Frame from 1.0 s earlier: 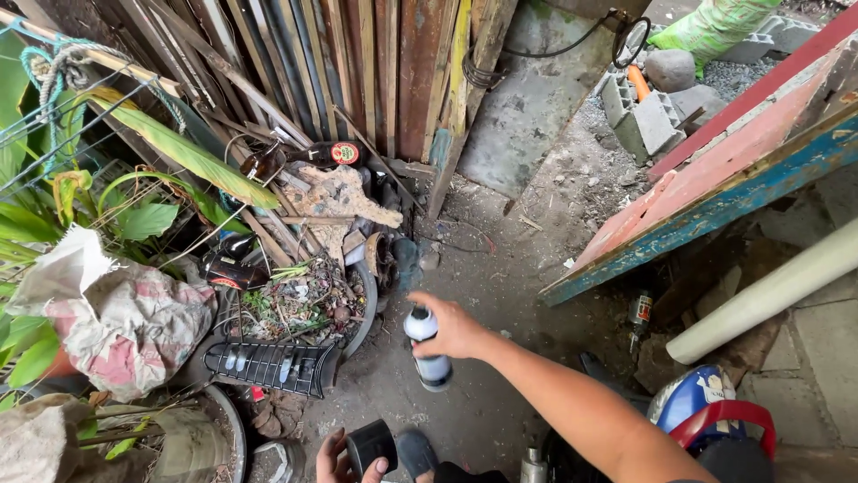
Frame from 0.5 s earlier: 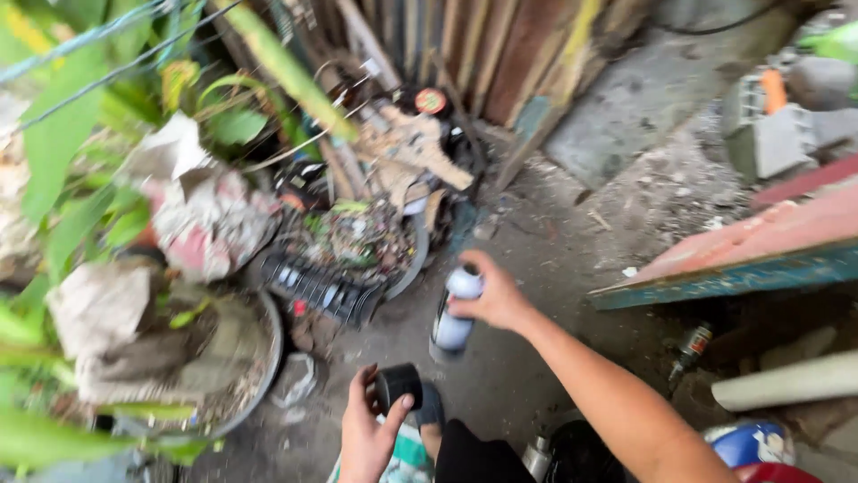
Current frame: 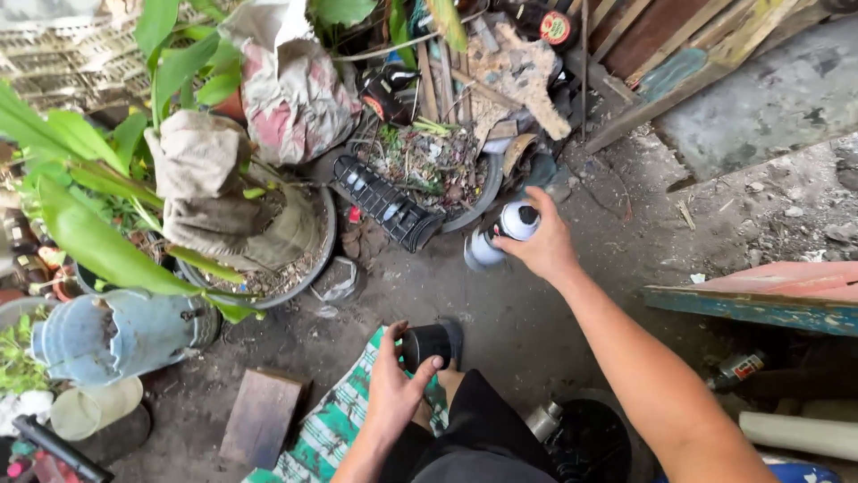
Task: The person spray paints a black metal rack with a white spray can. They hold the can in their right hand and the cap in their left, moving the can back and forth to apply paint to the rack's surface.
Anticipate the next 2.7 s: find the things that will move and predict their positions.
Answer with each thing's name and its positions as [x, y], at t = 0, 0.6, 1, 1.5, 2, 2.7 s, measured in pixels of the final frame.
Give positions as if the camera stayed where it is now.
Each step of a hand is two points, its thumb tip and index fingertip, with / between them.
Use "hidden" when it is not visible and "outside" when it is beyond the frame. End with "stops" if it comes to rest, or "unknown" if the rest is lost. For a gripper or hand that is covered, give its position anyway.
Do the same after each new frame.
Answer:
spray paint can: [500, 236] [458, 327] [471, 313] [508, 272] [571, 210] [575, 215]
black plastic cap: [426, 346] [393, 394] [383, 403] [411, 373] [489, 309] [503, 292]
left hand: [439, 357]/[408, 324] [406, 407]/[377, 369] [397, 416]/[361, 378] [429, 383]/[389, 348] [504, 320]/[470, 291] [520, 303]/[483, 275]
right hand: [495, 240]/[527, 190] [466, 325]/[479, 267] [466, 333]/[484, 277] [528, 262]/[538, 217] [585, 164]/[563, 165] [557, 206]/[529, 184]

